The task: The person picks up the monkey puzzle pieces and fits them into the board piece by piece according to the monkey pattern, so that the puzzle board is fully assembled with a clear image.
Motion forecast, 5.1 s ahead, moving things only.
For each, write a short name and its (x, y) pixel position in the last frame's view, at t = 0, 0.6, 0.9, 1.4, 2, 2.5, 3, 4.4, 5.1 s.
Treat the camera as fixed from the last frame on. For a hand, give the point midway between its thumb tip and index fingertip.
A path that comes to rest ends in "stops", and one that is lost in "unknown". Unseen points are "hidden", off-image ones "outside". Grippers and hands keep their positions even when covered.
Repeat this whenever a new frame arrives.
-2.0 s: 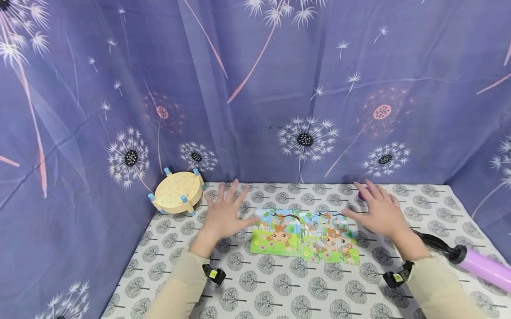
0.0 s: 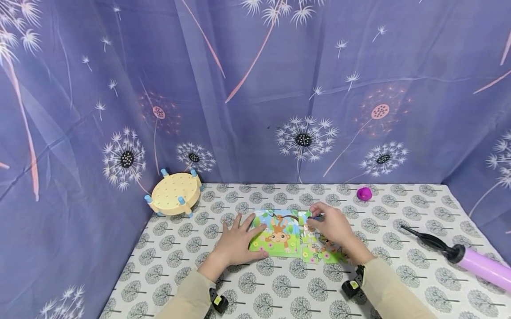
puzzle corner piece with sky and leaves: (306, 218) (306, 216) (298, 218) (278, 217) (264, 216) stops
right hand: (311, 217) (313, 214) (305, 215) (285, 215) (271, 217) (274, 215) (306, 209) (326, 219) (329, 216)

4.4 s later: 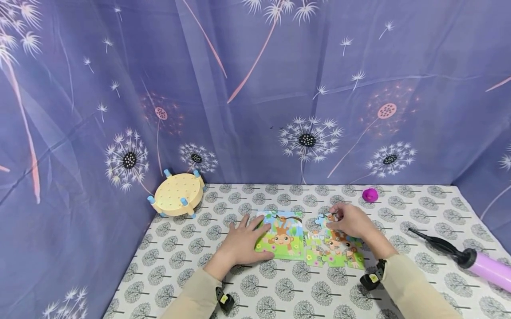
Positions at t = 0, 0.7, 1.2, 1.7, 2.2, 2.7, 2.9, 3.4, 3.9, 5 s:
puzzle edge piece with branch and monkey tail: (326, 220) (327, 220) (327, 219) (315, 218) (292, 220) (280, 218) stops
right hand: (330, 221) (334, 218) (335, 217) (323, 214) (300, 217) (289, 217) (287, 217) (286, 216) (290, 217) (347, 218)

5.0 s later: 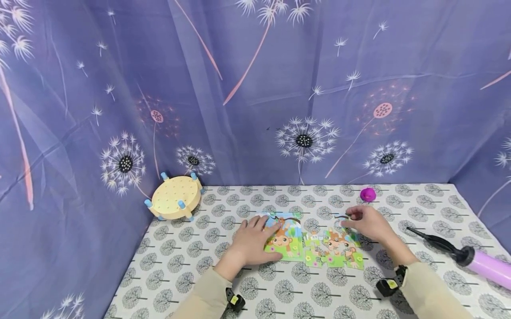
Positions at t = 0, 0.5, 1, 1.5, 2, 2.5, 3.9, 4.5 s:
puzzle corner piece with curved branch: (342, 221) (342, 220) (342, 220) (344, 219) (332, 216) (307, 221) (290, 221) (290, 220)
right hand: (345, 218) (346, 223) (348, 218) (351, 215) (339, 212) (314, 215) (296, 217) (297, 217)

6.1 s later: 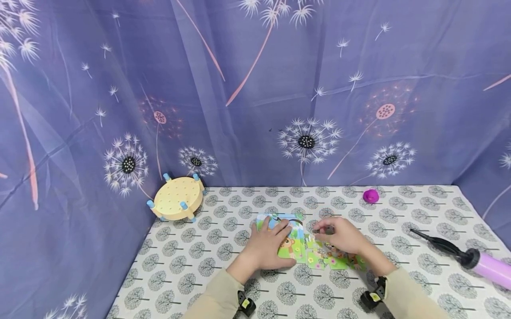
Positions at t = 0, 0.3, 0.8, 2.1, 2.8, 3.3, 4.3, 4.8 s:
puzzle edge piece with small white house: (314, 237) (314, 238) (314, 238) (316, 239) (314, 237) (289, 233) (268, 235) (267, 235)
right hand: (317, 234) (319, 242) (319, 242) (321, 239) (321, 236) (298, 232) (275, 235) (276, 236)

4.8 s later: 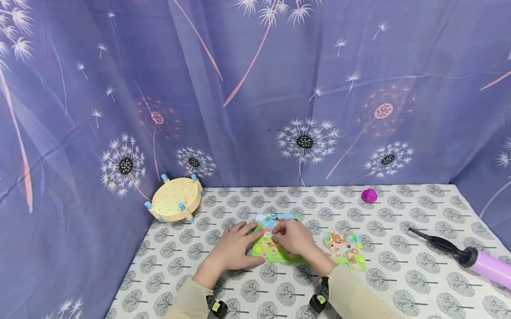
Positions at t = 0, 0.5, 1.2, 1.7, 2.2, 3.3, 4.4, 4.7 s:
puzzle center piece with monkey face: (335, 240) (335, 240) (335, 240) (334, 240) (333, 240) (334, 238) (331, 237) (317, 238)
right hand: (275, 237) (275, 238) (279, 232) (308, 225) (332, 234) (333, 236) (337, 233) (323, 232)

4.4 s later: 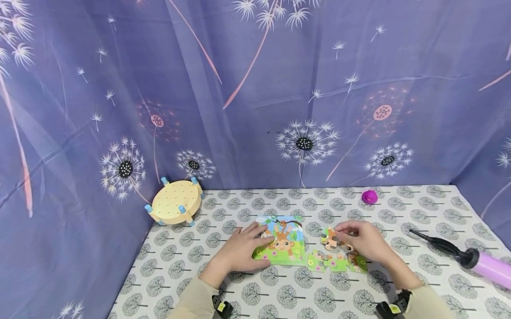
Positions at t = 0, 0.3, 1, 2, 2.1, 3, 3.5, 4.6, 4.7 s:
puzzle center piece with monkey face: (331, 239) (317, 240) (284, 240) stops
right hand: (337, 234) (324, 234) (291, 234) (287, 234) (288, 233) (327, 229) (351, 234) (354, 244) (355, 243)

